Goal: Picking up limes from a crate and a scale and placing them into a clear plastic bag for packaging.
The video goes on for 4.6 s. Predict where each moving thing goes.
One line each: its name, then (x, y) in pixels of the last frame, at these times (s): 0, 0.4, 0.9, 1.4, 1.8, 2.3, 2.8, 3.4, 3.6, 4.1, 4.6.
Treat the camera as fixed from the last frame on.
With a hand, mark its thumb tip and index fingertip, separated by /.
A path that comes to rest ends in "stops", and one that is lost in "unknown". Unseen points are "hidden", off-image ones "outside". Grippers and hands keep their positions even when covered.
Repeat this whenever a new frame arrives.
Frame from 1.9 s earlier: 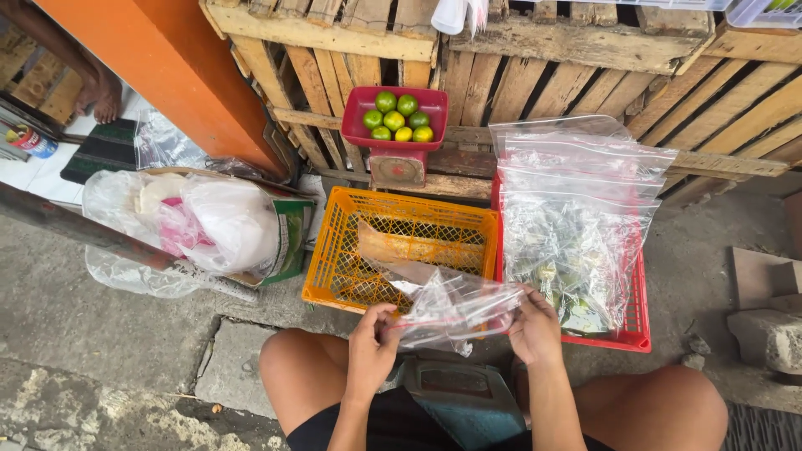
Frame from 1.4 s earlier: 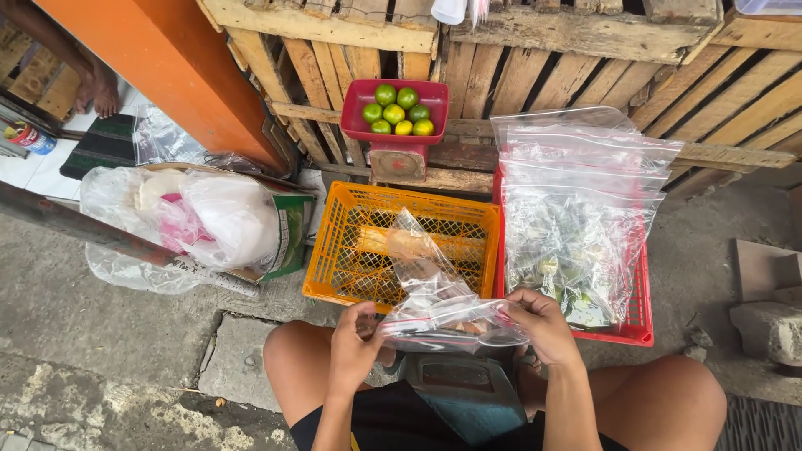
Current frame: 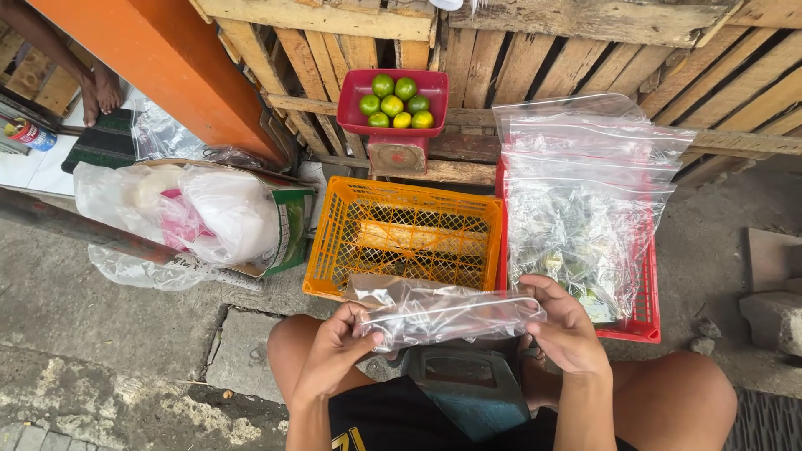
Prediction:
clear plastic zip bag: (441, 313) (431, 300) (432, 297) (443, 300) (433, 312) (441, 308) (440, 294) (436, 304) (437, 294) (411, 306) (436, 321)
left hand: (381, 334)/(360, 334) (373, 311)/(353, 320) (360, 326)/(363, 306) (382, 327)/(391, 325) (364, 323)/(366, 313) (381, 320)/(369, 324) (364, 312)/(361, 300) (382, 327)/(368, 303) (366, 318)/(364, 305) (352, 307)/(346, 308) (379, 322)/(382, 322)
right hand: (526, 326)/(521, 279) (506, 306)/(499, 276) (512, 288)/(520, 277) (521, 294)/(523, 276) (500, 306)/(496, 310) (512, 314)/(505, 290) (518, 288)/(522, 272) (521, 302)/(508, 296) (538, 301)/(527, 295) (485, 295)/(479, 287) (506, 306)/(499, 303)

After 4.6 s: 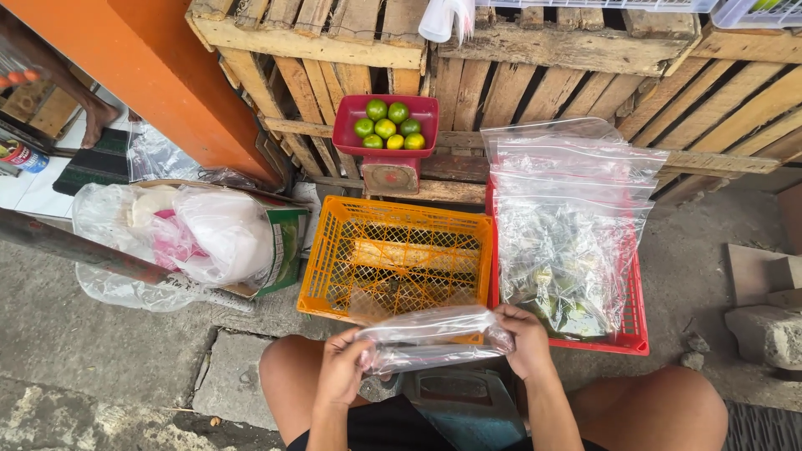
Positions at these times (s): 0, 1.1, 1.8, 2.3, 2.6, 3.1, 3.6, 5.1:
clear plastic zip bag: (430, 338) (441, 336) (424, 316) (433, 341) (443, 326) (423, 331) (445, 324) (437, 292)
left hand: (373, 339)/(376, 339) (397, 356)/(384, 327) (350, 332)/(345, 315) (357, 344)/(361, 342) (381, 337)/(373, 322) (360, 326)/(368, 325) (434, 363)/(443, 325) (423, 282)/(426, 282)
right hand: (499, 322)/(492, 319) (509, 329)/(502, 313) (496, 316)/(500, 301) (507, 322)/(499, 319) (526, 309)/(535, 315) (479, 311)/(475, 307) (418, 379)/(409, 380) (435, 302)/(429, 288)

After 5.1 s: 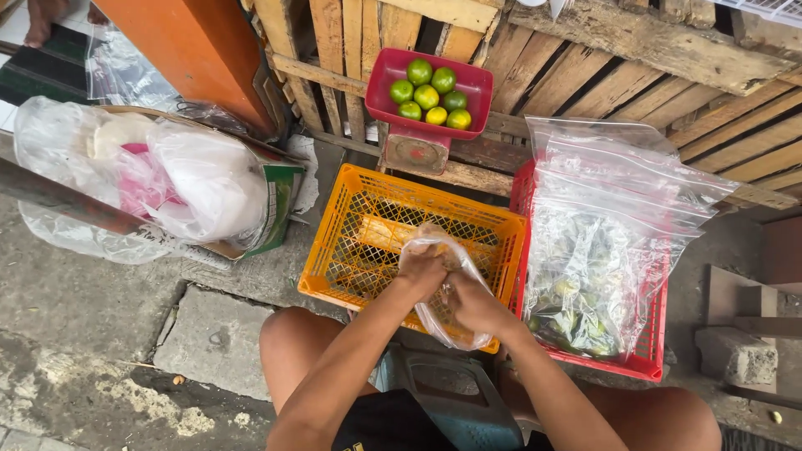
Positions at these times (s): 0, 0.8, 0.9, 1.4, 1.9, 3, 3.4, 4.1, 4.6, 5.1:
clear plastic zip bag: (447, 288) (449, 275) (452, 276) (461, 286) (445, 288) (459, 270) (449, 270) (460, 259) (466, 274) (463, 279)
left hand: (432, 274)/(433, 273) (426, 279)/(420, 261) (425, 282)/(415, 261) (424, 281)/(428, 272) (414, 256)/(417, 263) (408, 286)/(410, 274) (400, 291)/(399, 279) (439, 289)/(451, 268) (440, 285)/(444, 260) (440, 285)/(442, 264)
right hand: (448, 301)/(442, 285) (440, 288)/(433, 268) (445, 273)/(445, 261) (481, 257)/(477, 246) (479, 267)/(477, 237) (523, 253)/(518, 246) (492, 268)/(494, 235) (458, 272)/(452, 275) (452, 296)/(451, 268) (438, 277)/(443, 262)

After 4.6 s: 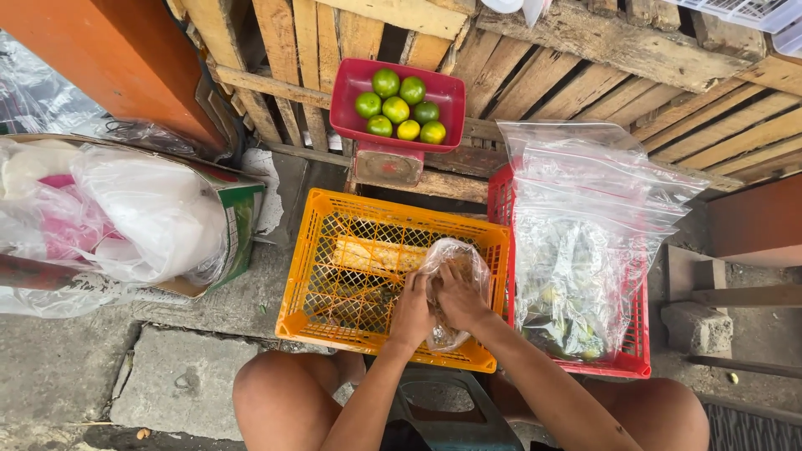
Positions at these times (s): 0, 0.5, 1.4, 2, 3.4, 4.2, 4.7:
yellow-green lime: (432, 133) (432, 133) (446, 111) (450, 282) (436, 304) stops
dark green lime: (426, 113) (426, 113) (426, 113) (426, 113) (451, 126) (441, 285) (446, 288)
green lime: (412, 90) (412, 90) (412, 90) (412, 90) (412, 90) (412, 90) (416, 112)
right hand: (440, 312)/(436, 283) (426, 298)/(429, 280) (439, 122)/(453, 99) (445, 290)/(449, 271) (446, 141)/(459, 116) (466, 288)/(445, 272) (443, 124)/(429, 99)

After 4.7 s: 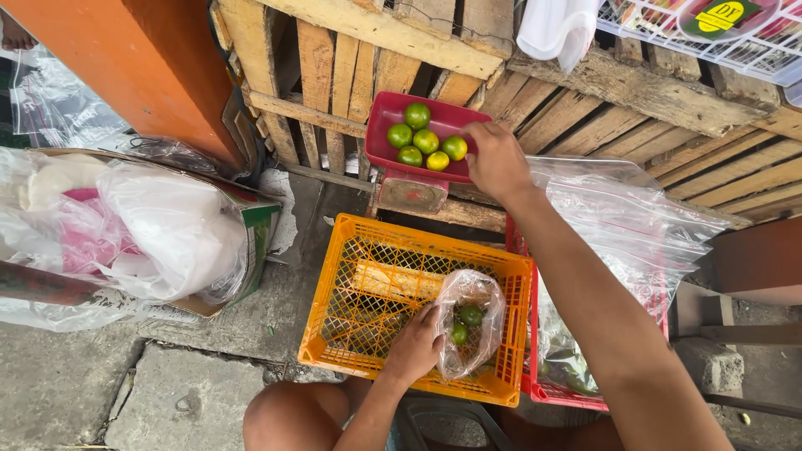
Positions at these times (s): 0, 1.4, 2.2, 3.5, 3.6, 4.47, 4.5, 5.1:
green lime: (455, 148) (447, 315) stops
small yellow lime: (437, 160) (437, 160) (469, 156) (459, 303) stops
light green lime: (425, 140) (425, 140) (425, 140) (423, 140) (423, 140) (479, 307) stops
right hand: (472, 158)/(460, 134) (482, 253)/(483, 242) (461, 169)/(471, 144) (420, 137)/(435, 140) (416, 142)/(435, 138) (482, 324)/(478, 301) (482, 321)/(479, 300) (463, 186)/(467, 173)

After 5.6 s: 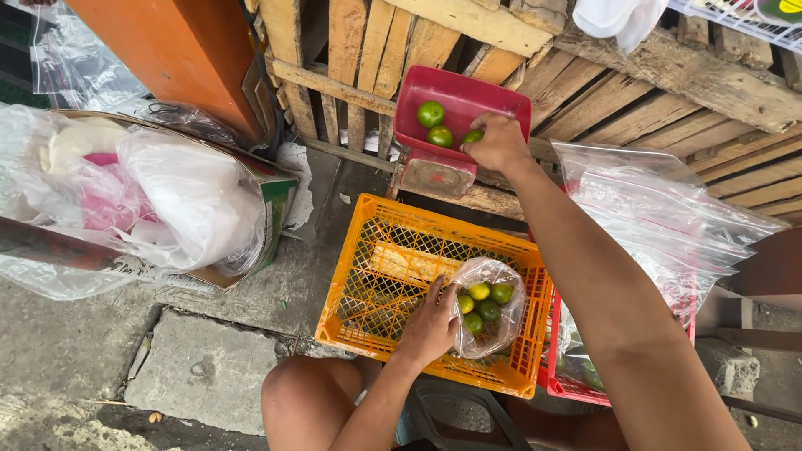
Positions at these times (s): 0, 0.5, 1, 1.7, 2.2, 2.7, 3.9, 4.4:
green lime: (474, 137) (487, 285) (480, 312) stops
green lime: (440, 137) (440, 137) (440, 137) (439, 133) (491, 244) (490, 277) (490, 279) hidden
green lime: (430, 114) (430, 114) (430, 114) (430, 114) (430, 114) (430, 114) (475, 211) (500, 297)
left hand: (456, 320)/(454, 286) (470, 322)/(451, 274) (457, 324)/(439, 280) (453, 323)/(443, 277) (451, 318)/(467, 298) (457, 328)/(465, 288) (449, 318)/(456, 278) (460, 325)/(469, 283)
right hand: (463, 150)/(468, 132) (485, 300)/(481, 271) (492, 250)/(493, 245) (428, 141)/(448, 129) (482, 260)/(499, 232) (497, 281)/(499, 275) (465, 228)/(470, 190) (499, 307)/(505, 291)

